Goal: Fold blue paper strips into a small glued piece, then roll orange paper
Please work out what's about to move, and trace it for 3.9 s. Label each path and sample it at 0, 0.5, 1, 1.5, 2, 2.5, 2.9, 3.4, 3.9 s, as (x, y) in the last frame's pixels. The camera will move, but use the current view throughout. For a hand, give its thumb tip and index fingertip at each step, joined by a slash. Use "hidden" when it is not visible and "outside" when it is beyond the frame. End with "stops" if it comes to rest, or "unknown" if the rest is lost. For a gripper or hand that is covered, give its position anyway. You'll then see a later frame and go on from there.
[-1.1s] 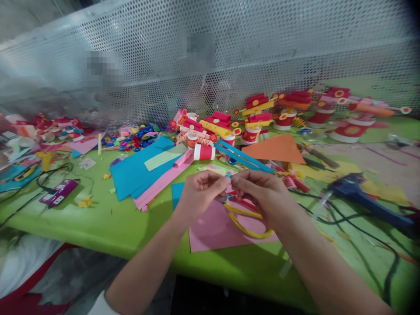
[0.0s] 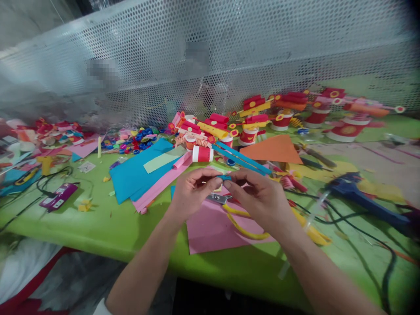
small folded blue paper piece: (225, 178) (227, 177) (223, 179) (219, 181) (222, 178) (223, 177) (221, 177) (240, 191) (229, 216)
left hand: (225, 181)/(225, 175) (225, 181)/(222, 176) (220, 178)/(220, 181) (218, 177)/(219, 178) (222, 177)/(223, 175) (224, 181)/(224, 174) (221, 178)/(223, 175) (241, 203)/(237, 191) (231, 223)/(226, 212)
right hand: (224, 181)/(226, 182) (227, 180)/(229, 184) (226, 182)/(224, 180) (233, 183)/(219, 181) (228, 183)/(221, 172) (226, 181)/(223, 173) (225, 180)/(218, 170) (241, 196)/(243, 186) (235, 219)/(231, 215)

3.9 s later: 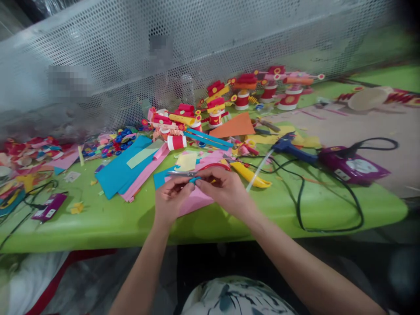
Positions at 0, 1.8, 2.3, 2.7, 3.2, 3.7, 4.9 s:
small folded blue paper piece: (193, 180) (181, 160) (192, 163) (181, 158) (177, 145) (184, 148) (189, 149)
scissors with red and yellow handles: (200, 173) hidden (227, 166) (225, 170) (223, 174) stops
pale yellow paper scrap: (187, 161) hidden (200, 165) (183, 150) stops
left hand: (194, 185)/(192, 179) (180, 163)/(179, 165) (192, 165)/(188, 168) (181, 161)/(179, 161) (176, 148)/(176, 148) (183, 151)/(183, 153) (189, 152)/(188, 155)

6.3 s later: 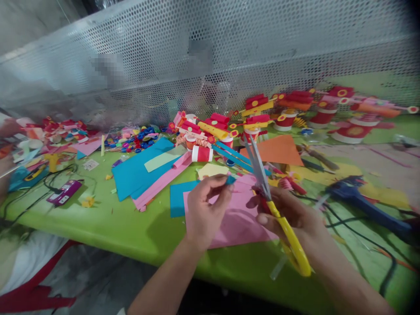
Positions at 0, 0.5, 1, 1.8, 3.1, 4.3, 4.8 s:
small folded blue paper piece: (230, 180) (260, 199) (256, 204) (223, 176) (224, 176) (226, 179) (223, 176)
scissors with red and yellow handles: (269, 199) (279, 195) (268, 206) (257, 205) (256, 208) (258, 209) (262, 208)
left hand: (232, 187)/(229, 181) (249, 211)/(265, 203) (252, 209)/(252, 201) (220, 178)/(215, 174) (223, 179)/(220, 174) (223, 180)/(219, 174) (220, 177)/(217, 173)
right hand: (252, 216)/(255, 193) (258, 210)/(264, 188) (251, 215)/(256, 190) (246, 216)/(251, 194) stops

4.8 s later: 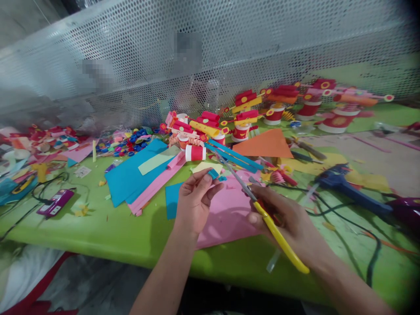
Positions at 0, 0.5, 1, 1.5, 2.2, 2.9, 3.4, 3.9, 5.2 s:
small folded blue paper piece: (213, 174) (207, 172) (161, 171) (178, 181) (187, 166) (181, 174) stops
scissors with red and yellow handles: (255, 202) (253, 201) (236, 198) (224, 213) stops
long blue paper strip: (235, 154) (235, 154) (235, 154) (235, 154) (235, 154) (235, 154) (235, 154) (235, 154) (220, 156)
long blue paper strip: (231, 158) (231, 158) (231, 158) (231, 158) (231, 158) (231, 158) (231, 158) (231, 158) (232, 167)
left hand: (212, 175)/(209, 171) (206, 173)/(202, 169) (164, 171)/(160, 169) (179, 179)/(177, 173) (186, 167)/(188, 165) (181, 163)/(183, 168) (179, 161)/(182, 164) (180, 164)/(181, 166) (212, 175)/(215, 176)
right hand: (246, 211)/(245, 192) (242, 208)/(247, 187) (240, 210)/(238, 192) (230, 226)/(222, 202) (230, 229)/(224, 210) unknown

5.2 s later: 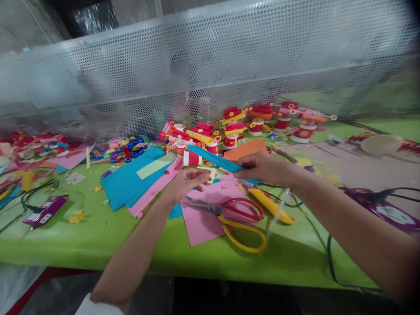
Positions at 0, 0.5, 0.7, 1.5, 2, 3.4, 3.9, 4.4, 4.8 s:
long blue paper strip: (217, 158) (214, 163) (247, 117) (233, 159) (230, 154) (223, 157) (231, 156) (230, 151) (227, 160)
long blue paper strip: (226, 168) (204, 173) (201, 171) (206, 174) (207, 184) (190, 208) (191, 221) (194, 205) (192, 198)
left hand: (211, 174)/(212, 176) (208, 170)/(206, 177) (207, 170)/(204, 174) (221, 179)/(217, 178) (230, 185)/(224, 183) (228, 187)/(219, 195) (229, 189)/(219, 195) (236, 189)/(236, 191) (231, 188)/(228, 189)
right hand: (233, 173)/(241, 176) (229, 173)/(238, 185) (265, 143)/(261, 158) (242, 181)/(240, 183) (244, 192)/(237, 183) (236, 193)/(236, 197) (238, 193)/(237, 200) (238, 193)/(237, 197) (236, 198)/(235, 195)

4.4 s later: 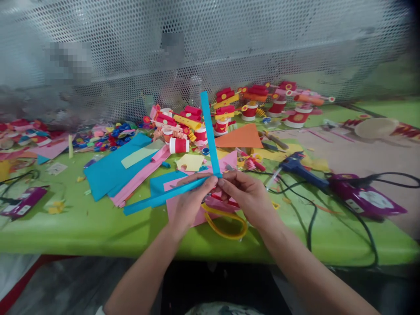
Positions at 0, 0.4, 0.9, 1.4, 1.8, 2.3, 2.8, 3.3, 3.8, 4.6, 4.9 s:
long blue paper strip: (211, 135) (208, 145) (218, 145) (221, 142) (219, 147) (219, 151) (219, 150) (218, 147) (217, 142) (218, 146) (218, 148)
long blue paper strip: (170, 194) (170, 187) (174, 187) (176, 188) (178, 185) (177, 184) (177, 184) (175, 183) (172, 183) (176, 182) (176, 182)
left hand: (217, 177)/(217, 178) (212, 175)/(210, 176) (219, 183)/(216, 183) (221, 184)/(219, 183) (219, 183)/(217, 186) (218, 184)/(217, 187) (218, 184)/(217, 187) (217, 183)/(215, 186) (215, 182)/(212, 183) (218, 183)/(216, 181) (218, 182)/(216, 182)
right hand: (217, 180)/(218, 184) (216, 185)/(217, 183) (221, 178)/(222, 181) (222, 177)/(226, 180) (221, 179)/(224, 180) (221, 178)/(224, 181) (221, 177)/(224, 180) (222, 176)/(223, 180) (217, 186)/(218, 179) (219, 184)/(221, 177) (220, 185)/(221, 178)

